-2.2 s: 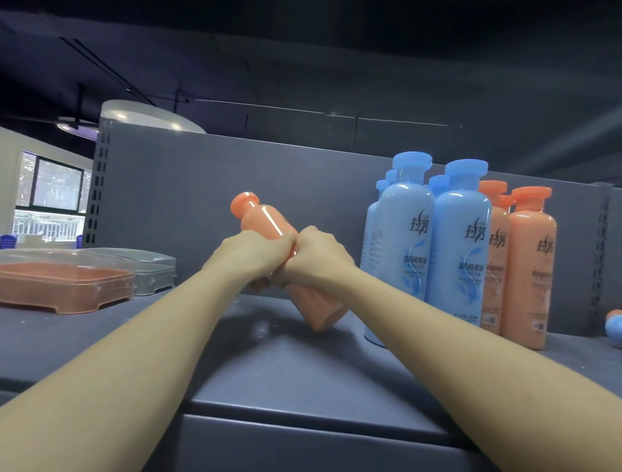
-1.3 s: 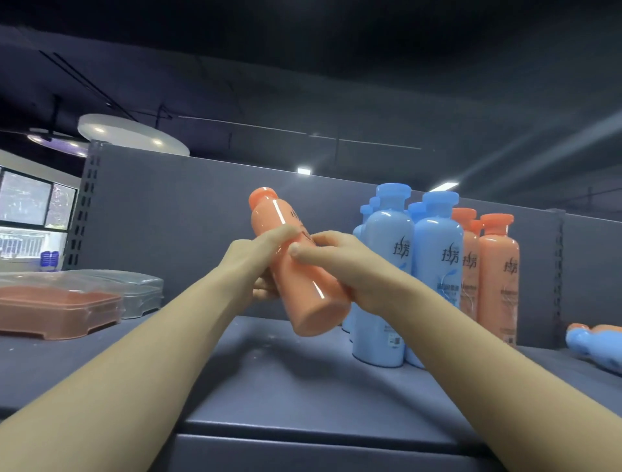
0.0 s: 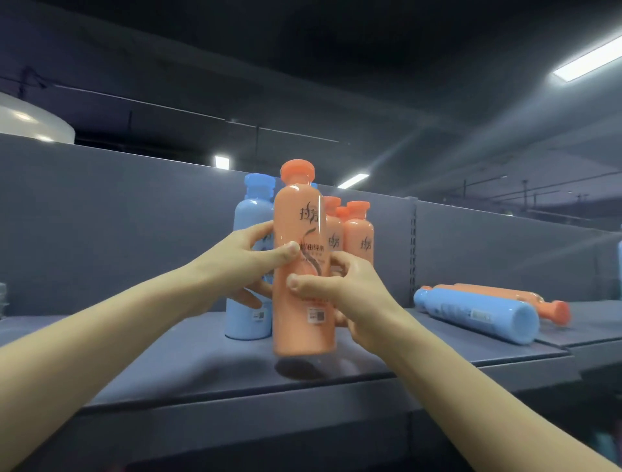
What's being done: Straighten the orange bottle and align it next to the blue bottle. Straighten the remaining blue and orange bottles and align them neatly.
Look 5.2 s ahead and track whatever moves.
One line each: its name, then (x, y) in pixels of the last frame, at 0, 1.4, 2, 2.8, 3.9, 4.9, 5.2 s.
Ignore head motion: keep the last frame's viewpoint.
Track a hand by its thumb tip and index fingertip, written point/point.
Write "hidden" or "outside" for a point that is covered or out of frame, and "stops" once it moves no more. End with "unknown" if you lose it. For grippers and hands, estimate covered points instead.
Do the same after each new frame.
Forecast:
orange shampoo bottle: (302, 261) (373, 248) (356, 254) (345, 261) stops
left hand: (304, 240)/(306, 220) (408, 254)/(366, 226) (372, 257)/(349, 238) (361, 266)/(328, 235) (351, 265)/(322, 229) (390, 261)/(379, 237) (422, 263)/(412, 238)
right hand: (282, 286)/(292, 261) (361, 281)/(354, 251) (340, 284)/(347, 255) (337, 291)/(345, 267) (326, 293)/(338, 269) (383, 282)/(382, 250) (414, 279)/(415, 252)

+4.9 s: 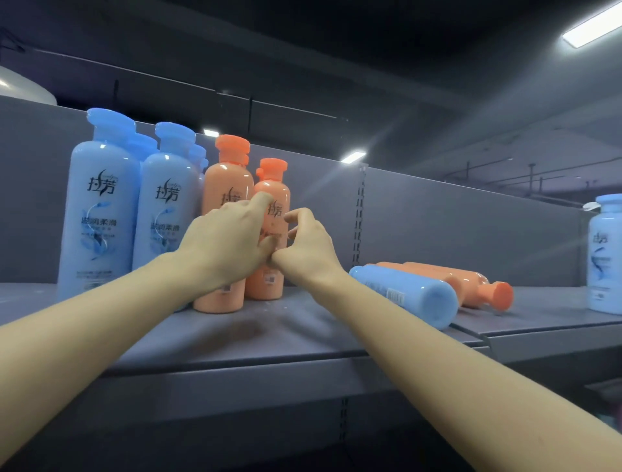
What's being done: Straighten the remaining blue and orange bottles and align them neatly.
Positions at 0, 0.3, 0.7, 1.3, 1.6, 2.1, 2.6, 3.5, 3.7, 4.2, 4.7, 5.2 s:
blue shampoo bottle: (403, 293) (403, 293) (403, 293) (403, 293) (398, 295) (394, 286) (391, 283) (346, 229) (345, 226) (334, 226) stops
left hand: (277, 226)/(271, 197) (318, 230)/(313, 200) (367, 245)/(356, 224) (372, 262)/(362, 241) (369, 268)/(358, 250) (356, 272)/(342, 260) (350, 273)/(337, 264) (334, 226)/(333, 236) (359, 233)/(342, 235) (366, 239)/(343, 232) (355, 238)/(316, 202) (338, 225)/(343, 223)
right hand: (270, 251)/(280, 214) (309, 249)/(321, 218) (369, 260)/(372, 233) (391, 285)/(394, 277) (388, 291)/(394, 283) (388, 293)/(384, 285) (387, 292)/(384, 281) (334, 232)/(353, 235) (351, 235)/(360, 224) (319, 251)/(346, 226) (335, 254)/(312, 240) (319, 249)/(322, 233)

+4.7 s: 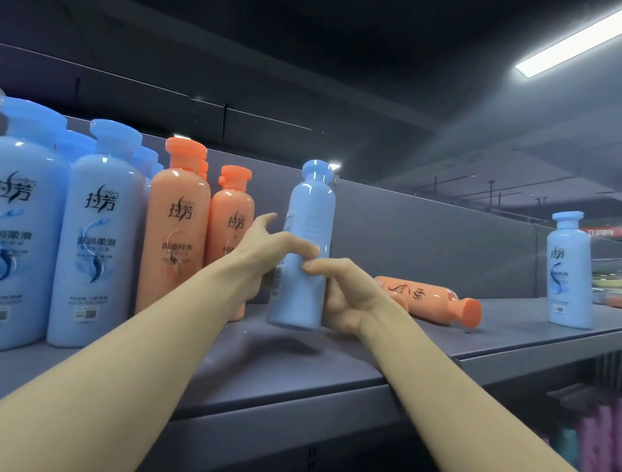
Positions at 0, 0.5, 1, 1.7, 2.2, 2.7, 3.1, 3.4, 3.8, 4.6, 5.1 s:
blue shampoo bottle: (305, 247) (300, 247) (313, 240) (300, 248) (259, 220) (54, 215) outside outside outside outside outside
left hand: (322, 254)/(282, 214) (304, 240)/(309, 238) (334, 262)/(319, 242) (325, 268)/(289, 209) (289, 252)/(255, 179) (75, 253)/(64, 163) outside outside outside outside outside
right hand: (299, 273)/(276, 256) (282, 266)/(287, 248) (285, 271)/(317, 238) (284, 286)/(297, 251) (239, 273)/(253, 226) outside/(49, 220) outside outside outside outside outside/(14, 207)

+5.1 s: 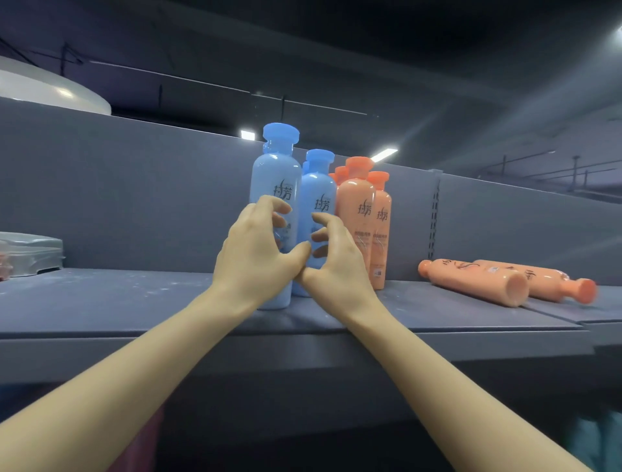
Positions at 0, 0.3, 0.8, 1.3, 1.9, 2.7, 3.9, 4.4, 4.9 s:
orange shampoo bottle: (476, 279) (476, 279) (476, 279) (476, 279) (474, 285) (470, 272) (435, 223) (435, 226) (424, 230)
left hand: (308, 240)/(291, 206) (374, 245)/(367, 220) (461, 249)/(444, 233) (487, 252)/(464, 243) (463, 265)/(443, 249) (444, 264)/(439, 266) (466, 234)/(449, 232) (461, 237)/(434, 211) (450, 241)/(427, 223)
right hand: (292, 261)/(306, 212) (356, 262)/(363, 216) (446, 262)/(446, 222) (479, 261)/(478, 237) (471, 278)/(487, 279) (476, 266)/(478, 253) (449, 246)/(447, 224) (438, 255)/(432, 240) (431, 264)/(423, 247)

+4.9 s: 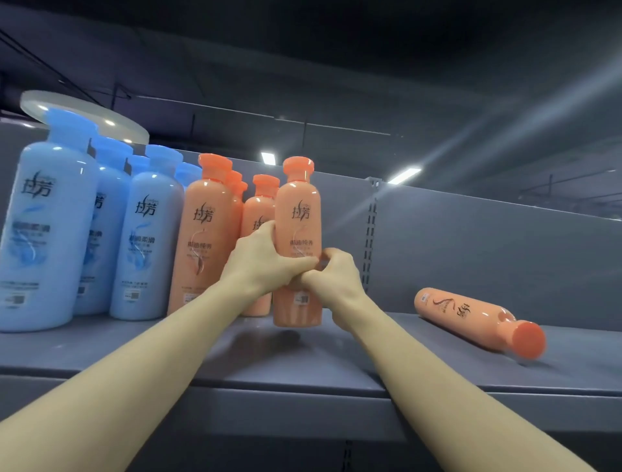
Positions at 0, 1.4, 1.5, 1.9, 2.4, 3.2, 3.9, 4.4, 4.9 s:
orange shampoo bottle: (297, 243) (255, 239) (255, 242) (256, 243) (254, 244) stops
left hand: (316, 257)/(297, 234) (263, 252)/(230, 236) (262, 254)/(229, 234) (261, 257)/(229, 236) (261, 258)/(227, 227) (295, 253)/(299, 240) (431, 275)/(434, 261) (444, 287)/(450, 267) (439, 295)/(449, 274)
right hand: (287, 285)/(296, 264) (238, 274)/(260, 260) (240, 275)/(260, 262) (244, 272)/(260, 262) (229, 282)/(245, 269) (308, 274)/(311, 252) (459, 288)/(453, 268) (483, 291)/(481, 276) (466, 306)/(479, 300)

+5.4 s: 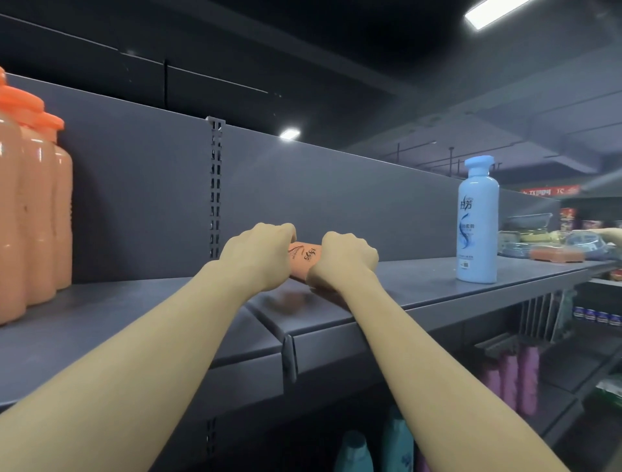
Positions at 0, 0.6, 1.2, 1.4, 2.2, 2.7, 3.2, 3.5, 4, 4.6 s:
orange shampoo bottle: (309, 264) (296, 251) (289, 246) (288, 236) (267, 212) (269, 212) (272, 224) (258, 223) (175, 194) outside
left hand: (275, 247)/(288, 235) (252, 254)/(263, 214) (256, 258)/(268, 229) (259, 253)/(266, 222) (263, 244)/(243, 214) (259, 216)/(246, 218) (273, 236)/(247, 231) (267, 235)/(229, 218) (196, 228)/(174, 185) outside
right hand: (317, 271)/(323, 254) (307, 270)/(319, 247) (313, 270)/(310, 214) (311, 255)/(319, 197) (281, 217)/(314, 208) (245, 214)/(251, 226) (256, 218)/(261, 232) (246, 216)/(249, 226) (156, 196)/(177, 188) outside

